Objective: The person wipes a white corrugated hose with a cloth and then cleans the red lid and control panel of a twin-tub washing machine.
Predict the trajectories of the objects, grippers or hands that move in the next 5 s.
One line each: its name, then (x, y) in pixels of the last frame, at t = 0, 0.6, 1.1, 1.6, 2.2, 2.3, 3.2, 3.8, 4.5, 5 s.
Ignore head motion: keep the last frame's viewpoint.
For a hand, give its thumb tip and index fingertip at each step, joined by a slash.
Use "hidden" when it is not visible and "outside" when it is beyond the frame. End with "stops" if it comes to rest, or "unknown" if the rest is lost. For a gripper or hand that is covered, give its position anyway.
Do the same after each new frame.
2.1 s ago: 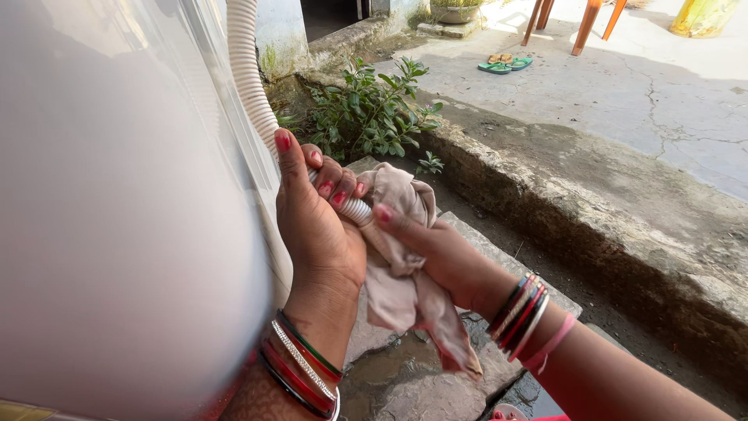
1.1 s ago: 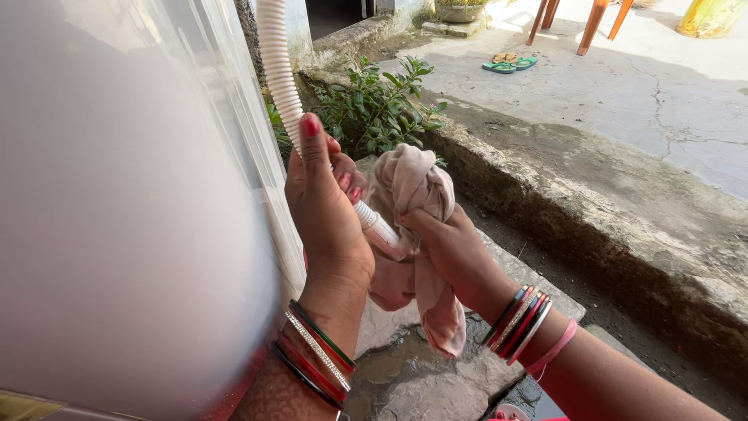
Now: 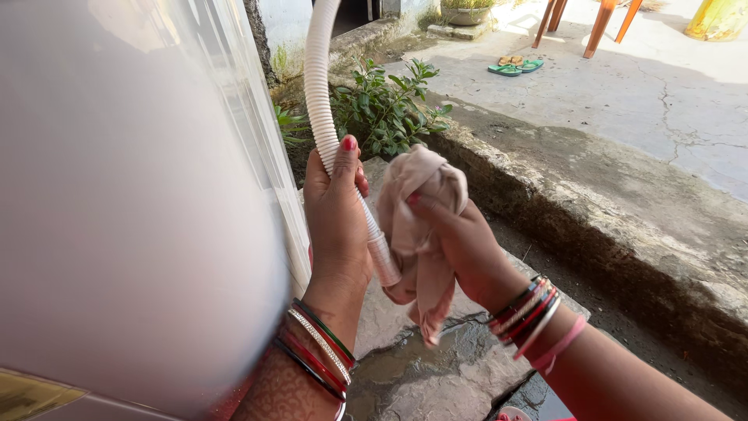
white corrugated hose: (325, 134) (343, 126) (340, 128) (315, 128) (314, 124) (313, 126) (359, 126) (313, 130) (350, 133) (332, 136)
pale pink cloth: (418, 234) (415, 219) (406, 238) (398, 252) (400, 251) (396, 251) (413, 232) (390, 251) (403, 252) (396, 255)
left hand: (347, 139)/(357, 154) (369, 162)/(388, 168) (358, 176)/(378, 167) (331, 155)/(348, 143) (330, 158)/(344, 146) (329, 160)/(342, 146) (369, 164)/(391, 157) (331, 161)/(343, 151) (353, 157)/(367, 157) (343, 156)/(359, 153)
right hand: (412, 207)/(404, 201) (395, 211)/(399, 180) (384, 235)/(380, 227) (375, 244)/(373, 234) (376, 252)/(375, 246) (373, 252)/(372, 248) (394, 219)/(387, 220) (369, 258)/(368, 256) (380, 249)/(375, 240) (374, 267)/(377, 263)

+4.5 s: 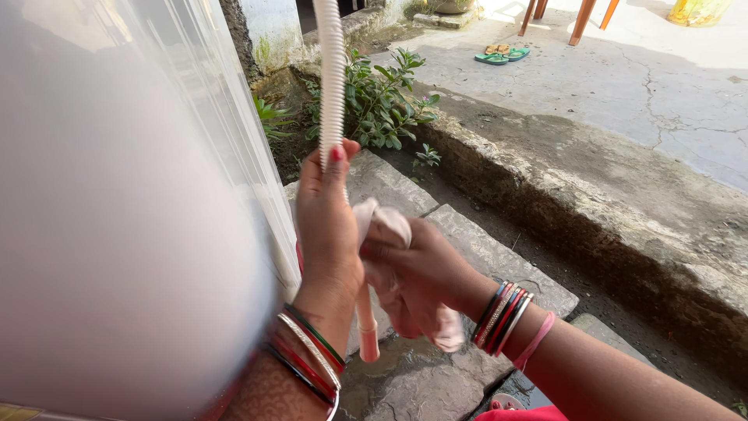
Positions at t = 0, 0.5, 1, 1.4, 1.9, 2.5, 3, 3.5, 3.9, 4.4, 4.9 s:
white corrugated hose: (332, 126) (313, 129) (341, 125) (335, 124) (319, 121) (297, 122) (344, 111) (287, 127) (306, 123) (302, 125) (316, 110)
pale pink cloth: (390, 246) (384, 250) (399, 227) (391, 234) (380, 259) (375, 239) (392, 206) (378, 276) (373, 241) (372, 288) (388, 226)
left hand: (335, 151)/(350, 151) (325, 150)/(342, 147) (353, 153)/(372, 148) (341, 152)/(364, 153) (316, 144)/(330, 129) (320, 150)/(348, 154) (357, 133)/(380, 137) (311, 143)/(318, 135) (331, 141)/(338, 141) (329, 147)/(338, 148) (344, 142)/(355, 150)
right hand: (367, 244)/(362, 235) (361, 262)/(365, 258) (373, 232)/(372, 220) (367, 236)/(362, 231) (355, 265)/(358, 255) (348, 240)/(351, 228) (381, 206)/(368, 199) (367, 301)/(359, 284) (352, 263)/(351, 226) (359, 319)/(345, 289) (350, 258)/(354, 214)

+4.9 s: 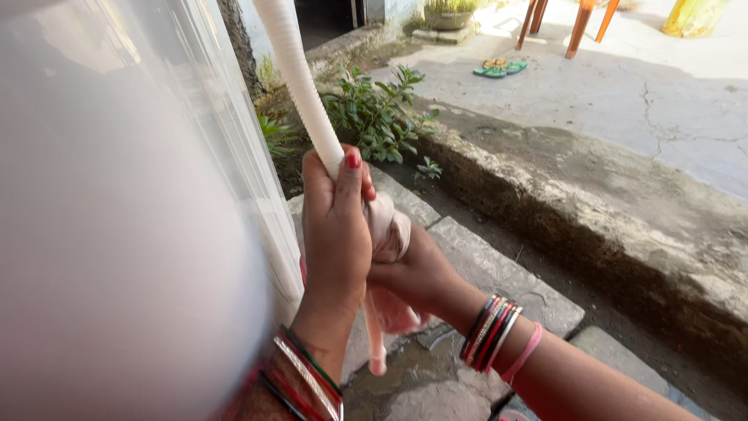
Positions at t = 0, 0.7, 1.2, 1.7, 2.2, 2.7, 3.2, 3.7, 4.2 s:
white corrugated hose: (320, 131) (321, 135) (318, 135) (313, 137) (322, 137) (314, 137) (343, 142) (324, 138) (283, 145)
pale pink cloth: (390, 243) (391, 243) (381, 298) (397, 335) (393, 247) (403, 335) (402, 307) (394, 284) (392, 318)
left hand: (348, 162)/(358, 169) (353, 160)/(360, 172) (350, 159)/(356, 171) (347, 163)/(356, 174) (357, 161)/(365, 172) (349, 155)/(357, 169) (376, 167)/(381, 179) (349, 159)/(356, 176) (312, 175)/(328, 185)
right hand: (352, 274)/(356, 231) (359, 271)/(366, 231) (360, 318)/(363, 289) (360, 319)/(358, 286) (359, 261)/(366, 230) (372, 328)/(369, 298) (367, 279)/(372, 262) (375, 297)/(385, 281) (361, 315)/(361, 283)

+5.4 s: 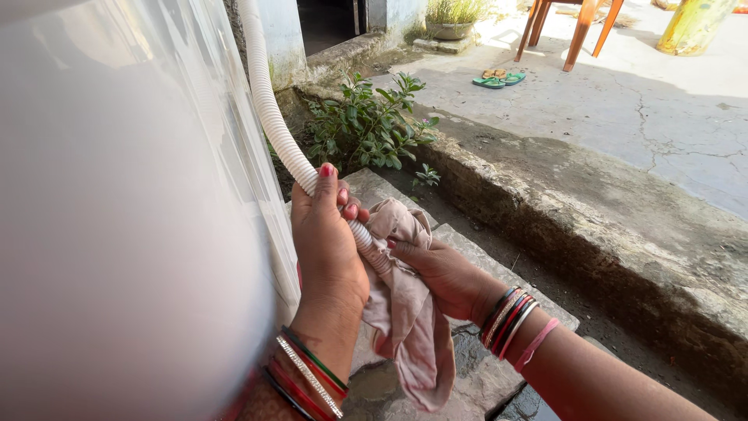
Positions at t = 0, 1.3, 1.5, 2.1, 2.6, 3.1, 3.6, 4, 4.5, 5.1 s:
white corrugated hose: (282, 140) (339, 155) (350, 161) (348, 168) (344, 169) (330, 151) (339, 156) (314, 156) (332, 151) (354, 160)
pale pink cloth: (407, 298) (404, 237) (401, 228) (433, 191) (404, 204) (389, 246) (400, 233) (393, 304) (392, 258) (397, 251)
left hand: (329, 166)/(339, 176) (361, 177)/(376, 174) (367, 189)/(381, 180) (374, 200)/(387, 204) (370, 203)/(382, 192) (342, 177)/(361, 171) (349, 181)/(370, 170) (330, 180)/(347, 172) (336, 173)/(360, 164) (360, 182)/(376, 167)
right hand: (394, 246)/(376, 245) (399, 220)/(398, 172) (405, 215)/(397, 172) (453, 177)/(448, 151) (418, 199)/(389, 198) (404, 214)/(376, 248) (397, 217)/(388, 192) (372, 304)/(364, 278) (375, 257)/(369, 233) (375, 241)/(372, 225)

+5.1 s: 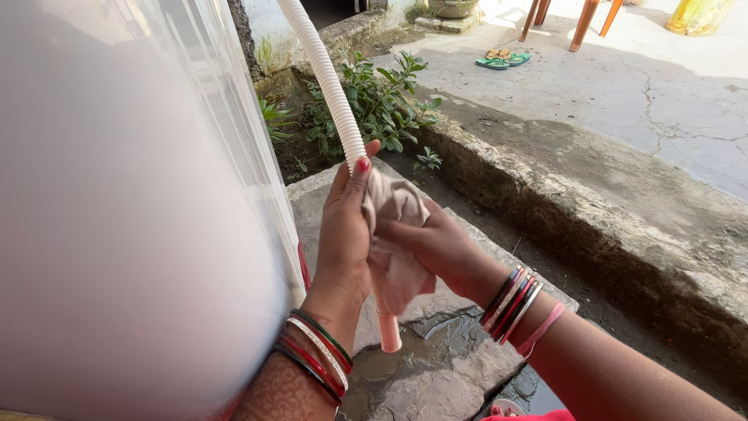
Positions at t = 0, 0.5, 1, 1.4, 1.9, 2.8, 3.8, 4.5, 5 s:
white corrugated hose: (352, 140) (354, 142) (362, 140) (386, 147) (365, 140) (342, 143) (365, 146) (370, 148) (342, 144)
pale pink cloth: (397, 234) (417, 226) (400, 211) (436, 206) (410, 227) (395, 246) (402, 267) (416, 268) (421, 243)
left hand: (358, 162)/(375, 147) (368, 166)/(371, 163) (382, 169)/(378, 168) (403, 160)/(394, 153) (386, 176)/(377, 171) (362, 166)/(365, 170) (383, 179)/(373, 175) (386, 172)/(385, 171) (376, 170)/(373, 164)
right hand: (375, 224)/(371, 208) (401, 203)/(403, 195) (372, 241)/(390, 170) (445, 164)/(413, 168) (379, 239)/(379, 217) (365, 268)/(365, 240) (365, 271)/(372, 254) (386, 249)/(380, 251) (394, 228)/(384, 218)

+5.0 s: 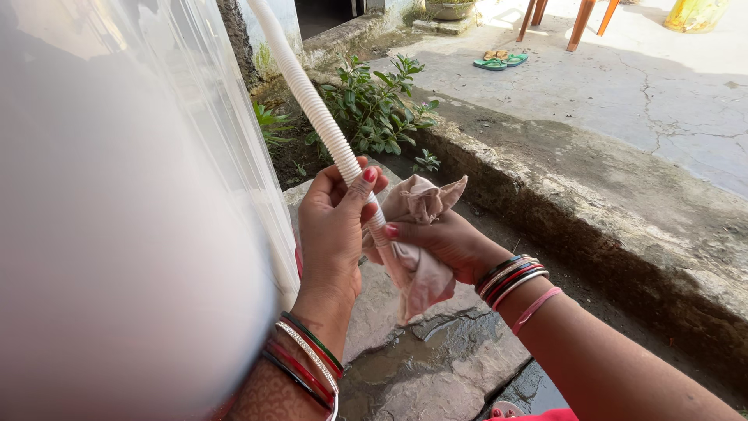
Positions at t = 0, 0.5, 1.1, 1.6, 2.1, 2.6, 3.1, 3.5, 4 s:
white corrugated hose: (337, 145) (286, 140) (318, 134) (288, 137) (263, 139) (268, 137) (256, 137) (264, 136) (336, 132)
pale pink cloth: (418, 243) (374, 260) (401, 252) (391, 246) (385, 249) (393, 248) (393, 245) (405, 281) (404, 236)
left hand: (371, 170)/(368, 164) (328, 174)/(324, 171) (350, 160)/(362, 164) (328, 165)/(336, 172) (305, 164)/(315, 176) (310, 154)/(317, 164) (299, 162)/(309, 172) (299, 148)/(311, 158) (372, 175)/(384, 172)
right hand: (391, 229)/(381, 218) (360, 256)/(363, 240) (384, 246)/(382, 232) (367, 271)/(366, 239) (363, 257)/(374, 212) (367, 256)/(370, 222) (368, 248)/(367, 221) (376, 258)/(363, 251) (373, 243)/(378, 222)

